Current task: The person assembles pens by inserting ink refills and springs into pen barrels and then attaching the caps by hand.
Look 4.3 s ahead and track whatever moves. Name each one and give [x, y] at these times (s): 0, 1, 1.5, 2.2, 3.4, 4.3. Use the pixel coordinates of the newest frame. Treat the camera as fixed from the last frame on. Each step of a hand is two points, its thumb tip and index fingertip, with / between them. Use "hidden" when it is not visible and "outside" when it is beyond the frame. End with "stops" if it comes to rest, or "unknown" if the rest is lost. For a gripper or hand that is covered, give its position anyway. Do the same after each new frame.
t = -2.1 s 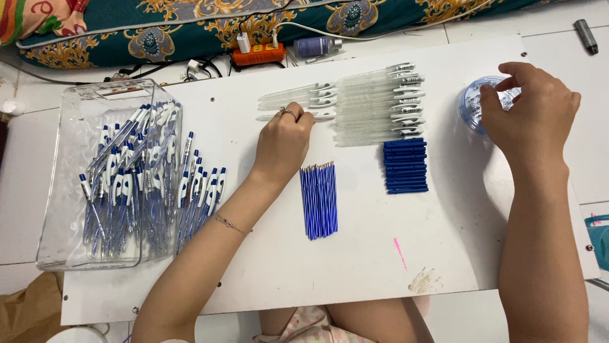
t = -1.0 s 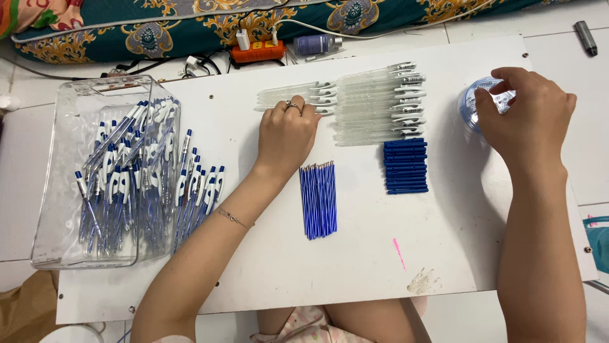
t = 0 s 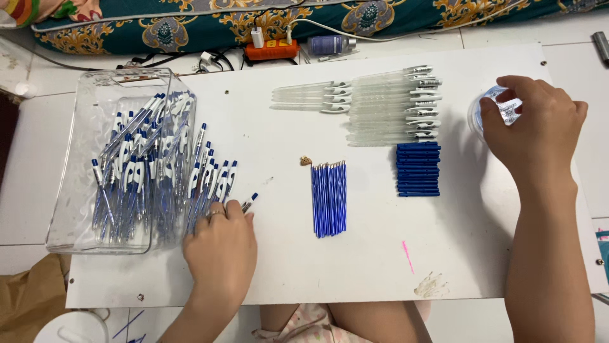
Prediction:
clear pen with white clip: [233, 217] [326, 183] [304, 161] [290, 150] [307, 169] [296, 156]
dark blue pen plunger: hidden hidden [422, 145] [422, 162] hidden hidden
blue ink refill: hidden hidden [371, 148] [353, 134] [387, 160] [345, 194]
left hand: [248, 214]/[233, 213] [352, 177]/[352, 178] [309, 149]/[342, 147] [300, 136]/[323, 135] [322, 160]/[348, 156] [309, 143]/[332, 135]
right hand: [488, 102]/[495, 87] [371, 175]/[372, 175] [440, 145]/[456, 149] [432, 168]/[429, 166] [396, 167]/[400, 149] [351, 197]/[340, 197]

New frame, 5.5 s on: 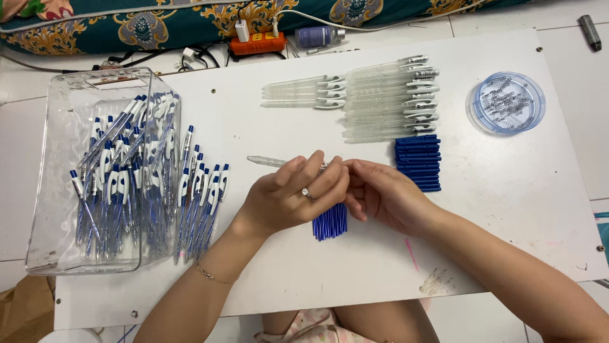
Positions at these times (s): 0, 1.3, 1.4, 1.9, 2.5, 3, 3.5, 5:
clear pen with white clip: [295, 166] [300, 116] [300, 116] [301, 113] stops
clear pen with white clip: [210, 202] [210, 202] [210, 202] [210, 202] [210, 200] [293, 162] [328, 176] [316, 174]
left hand: [343, 174]/[340, 175] [288, 127]/[310, 122] [293, 122]/[311, 121] [314, 114]/[316, 122] [226, 206]/[218, 197] [298, 168]/[301, 161] [345, 170]/[357, 162] [316, 175]/[359, 158]
right hand: [356, 163]/[328, 172] [486, 91]/[487, 84] [485, 91]/[486, 83] [482, 93]/[483, 86] [470, 94]/[472, 85] [406, 122]/[405, 121] [379, 157]/[375, 157] [390, 157]/[393, 156]

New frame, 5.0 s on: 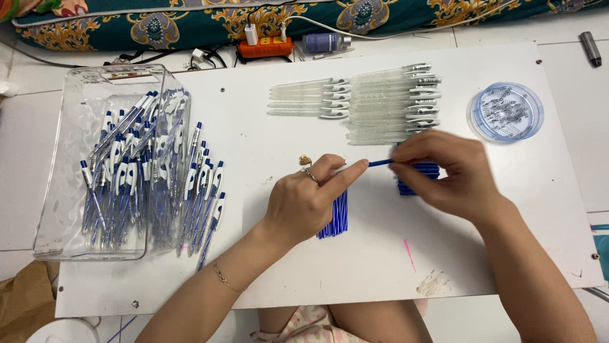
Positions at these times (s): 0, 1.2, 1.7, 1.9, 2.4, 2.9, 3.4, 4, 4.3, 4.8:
clear pen with white clip: [319, 178] [310, 182] [311, 182] [305, 177] [279, 165] [269, 158] [271, 158] [301, 174] [303, 171] [289, 131]
dark blue pen plunger: [384, 162] [420, 157] [418, 158] hidden hidden hidden hidden hidden hidden hidden
blue ink refill: hidden hidden hidden hidden [380, 160] [355, 180] [331, 200] hidden hidden hidden
left hand: [319, 179]/[362, 164] [322, 176]/[357, 166] [324, 167]/[361, 170] [350, 181]/[363, 183] [326, 165]/[339, 159] [315, 151]/[328, 142] [317, 155]/[330, 145] [349, 181]/[351, 184] [350, 178]/[348, 183] [299, 128]/[308, 128]
right hand: [393, 164]/[396, 163] [422, 163]/[422, 163] [417, 160]/[412, 157] [380, 193]/[374, 168] [404, 160]/[399, 157] [348, 205]/[342, 212] [327, 224]/[322, 234] [369, 167]/[333, 178] [364, 171]/[342, 173] [502, 99]/[501, 80]

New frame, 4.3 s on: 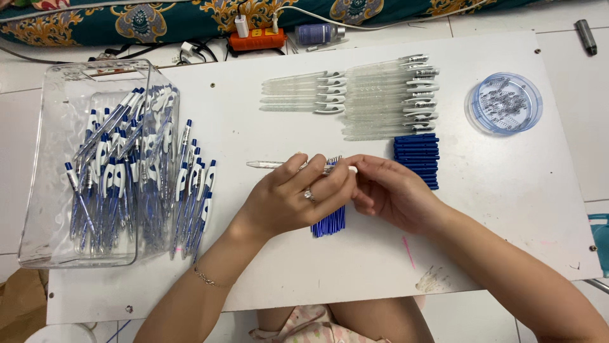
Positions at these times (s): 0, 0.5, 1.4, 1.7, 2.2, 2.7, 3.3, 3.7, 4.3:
clear pen with white clip: [300, 167] [284, 125] [304, 118] stops
clear pen with white clip: [202, 229] [202, 229] [202, 229] [202, 229] [208, 230] [327, 201] [353, 181] [332, 174] [310, 173]
dark blue pen plunger: hidden hidden hidden hidden hidden hidden hidden [373, 167] [427, 148]
left hand: [348, 172]/[347, 178] [295, 122]/[304, 122] [320, 119]/[318, 129] [325, 119]/[320, 128] [235, 211]/[222, 204] [341, 181]/[356, 167] [366, 180]/[366, 172] [355, 172]/[357, 169] [333, 157]/[340, 167]
right hand: [362, 165]/[339, 167] [501, 89]/[500, 70] [493, 92]/[498, 79] [492, 93]/[495, 81] [487, 94]/[489, 82] [388, 159]/[380, 151] [371, 174]/[375, 178] [387, 163]/[379, 165] [429, 153]/[429, 153]

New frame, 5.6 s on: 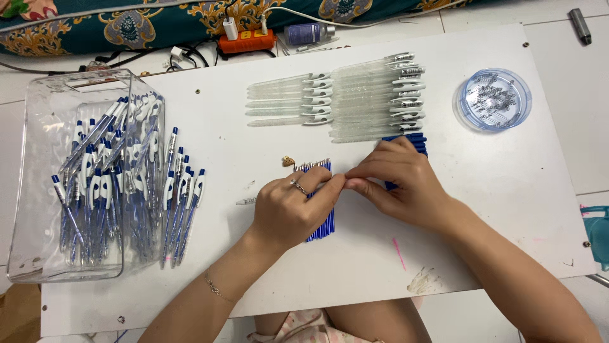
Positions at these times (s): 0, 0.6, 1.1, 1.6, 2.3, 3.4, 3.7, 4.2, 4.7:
clear pen with white clip: [287, 191] [251, 176] [243, 176] [249, 175] [281, 180] [283, 140] [288, 133] stops
blue ink refill: hidden [421, 113] [318, 198] [312, 201] hidden hidden hidden hidden hidden
left hand: [334, 179]/[340, 181] [297, 154]/[299, 151] [287, 158]/[294, 151] [287, 163]/[299, 149] [340, 193]/[344, 193] [302, 134]/[304, 139] [300, 139]/[310, 136] [297, 140]/[314, 131] [196, 185]/[191, 167]
right hand: [348, 183]/[347, 179] [468, 125]/[481, 134] [319, 240]/[318, 242] [309, 239]/[314, 241] [354, 169]/[326, 181] [505, 100]/[486, 82] [483, 100]/[474, 87] [474, 101]/[468, 89] [426, 116]/[426, 114]

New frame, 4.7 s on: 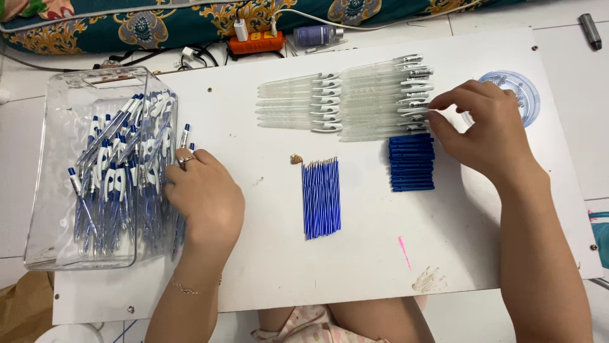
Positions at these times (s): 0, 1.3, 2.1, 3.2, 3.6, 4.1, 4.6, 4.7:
clear pen with white clip: [190, 195] [313, 192] [309, 179] [305, 179] [314, 187] [292, 171] stops
dark blue pen plunger: hidden hidden [384, 153] [414, 164] hidden hidden hidden hidden
blue ink refill: hidden hidden hidden [355, 158] [389, 174] [425, 119] [324, 200] [323, 200]
left hand: [205, 180]/[200, 162] [360, 195]/[361, 193] [339, 173]/[357, 163] [321, 162]/[347, 160] [346, 176]/[364, 174] [314, 151]/[334, 148] [320, 153]/[337, 144] [321, 153]/[338, 144]
right hand: [434, 115]/[433, 112] [367, 173]/[362, 177] [396, 155]/[393, 147] [417, 166]/[415, 166] [380, 179]/[378, 171] [469, 126]/[475, 140] [326, 224]/[321, 227] [326, 223]/[320, 228]

